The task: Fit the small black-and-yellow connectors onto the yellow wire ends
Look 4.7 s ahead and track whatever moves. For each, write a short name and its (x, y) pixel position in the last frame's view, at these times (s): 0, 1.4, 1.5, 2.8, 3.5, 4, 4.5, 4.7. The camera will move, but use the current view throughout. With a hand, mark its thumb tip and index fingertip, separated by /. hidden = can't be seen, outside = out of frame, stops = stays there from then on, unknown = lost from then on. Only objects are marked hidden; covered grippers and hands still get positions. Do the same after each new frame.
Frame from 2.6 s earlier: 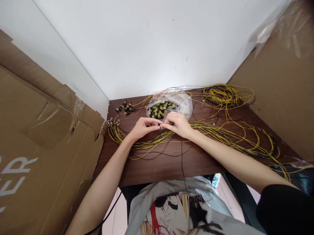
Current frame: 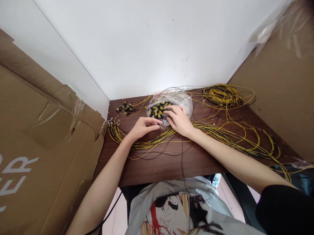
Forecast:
right hand: (169, 117)/(163, 113) (167, 119)/(163, 115) (167, 118)/(163, 115) (162, 123)/(162, 124) (163, 124)/(163, 126) stops

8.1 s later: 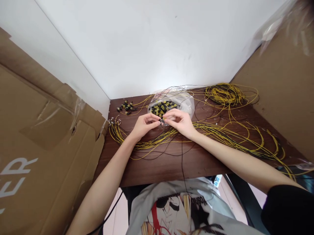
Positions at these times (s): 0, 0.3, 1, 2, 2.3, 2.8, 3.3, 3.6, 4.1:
left hand: (162, 123)/(161, 120) (162, 123)/(160, 120) (163, 125)/(161, 123) (165, 125)/(161, 123) (165, 125)/(161, 123) (163, 124)/(162, 120) (163, 123)/(159, 116) stops
right hand: (165, 121)/(163, 118) (164, 121)/(162, 119) (164, 123)/(161, 121) (163, 123)/(160, 123) (162, 124)/(161, 123) (163, 122)/(160, 119) (162, 124)/(159, 121) (162, 125)/(159, 122) (161, 128)/(159, 125)

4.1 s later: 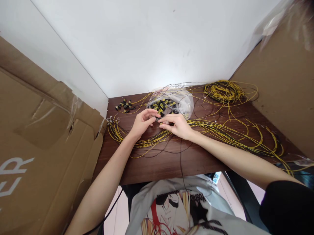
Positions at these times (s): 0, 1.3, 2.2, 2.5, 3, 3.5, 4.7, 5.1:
left hand: (157, 119)/(158, 113) (156, 115)/(157, 111) (155, 115)/(155, 110) (156, 115)/(155, 111) (155, 115)/(155, 111) (156, 115)/(156, 111) (162, 123)/(159, 120) (162, 123)/(160, 120)
right hand: (160, 126)/(158, 124) (165, 120)/(161, 119) (163, 125)/(156, 121) (163, 125)/(155, 121) (163, 126)/(156, 121) (163, 125)/(156, 121) (164, 120)/(162, 120) (163, 121)/(162, 120)

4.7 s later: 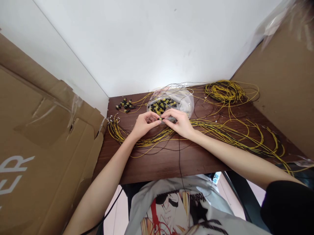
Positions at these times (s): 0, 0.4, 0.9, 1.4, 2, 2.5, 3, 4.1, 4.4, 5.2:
thin black wire with socket end: (179, 155) (179, 155) (179, 155) (179, 155) (181, 155) (180, 154) (179, 152) (173, 104) (201, 71) (196, 66)
small black-and-yellow connector: (160, 119) (161, 119) (160, 119) (160, 120) (160, 122) (158, 118) (155, 116) (132, 103) (122, 103) (125, 105)
left hand: (162, 123)/(160, 119) (162, 123)/(160, 120) (162, 123)/(160, 120) (162, 123)/(160, 121) (163, 126)/(158, 124) (162, 124)/(159, 115) (159, 121)/(159, 113) (136, 105)/(133, 100) (124, 103)/(119, 99) (127, 106)/(124, 104)
right hand: (164, 120)/(162, 119) (164, 120)/(162, 120) (163, 121)/(162, 121) (164, 120)/(160, 121) (164, 121)/(160, 121) (164, 119)/(159, 118) (164, 118)/(161, 110) (179, 106)/(175, 118) (237, 58)/(227, 69) (230, 48)/(231, 50)

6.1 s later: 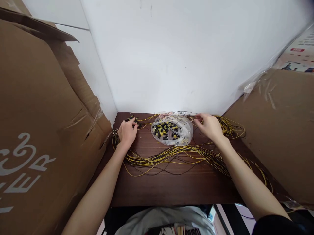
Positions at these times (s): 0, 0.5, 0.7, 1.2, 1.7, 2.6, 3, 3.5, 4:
left hand: (137, 124)/(136, 120) (122, 130)/(129, 121) (123, 133)/(130, 122) (128, 131)/(134, 121) (126, 131)/(134, 124) (133, 128)/(136, 121) (135, 136)/(142, 137) (132, 131)/(139, 129) (145, 135)/(149, 136)
right hand: (196, 120)/(195, 117) (167, 150)/(164, 151) (168, 150)/(165, 151) (168, 150)/(164, 150) (167, 149)/(164, 150) (167, 149)/(164, 150) (167, 150)/(163, 150) (128, 174)/(139, 157) (148, 157)/(148, 157)

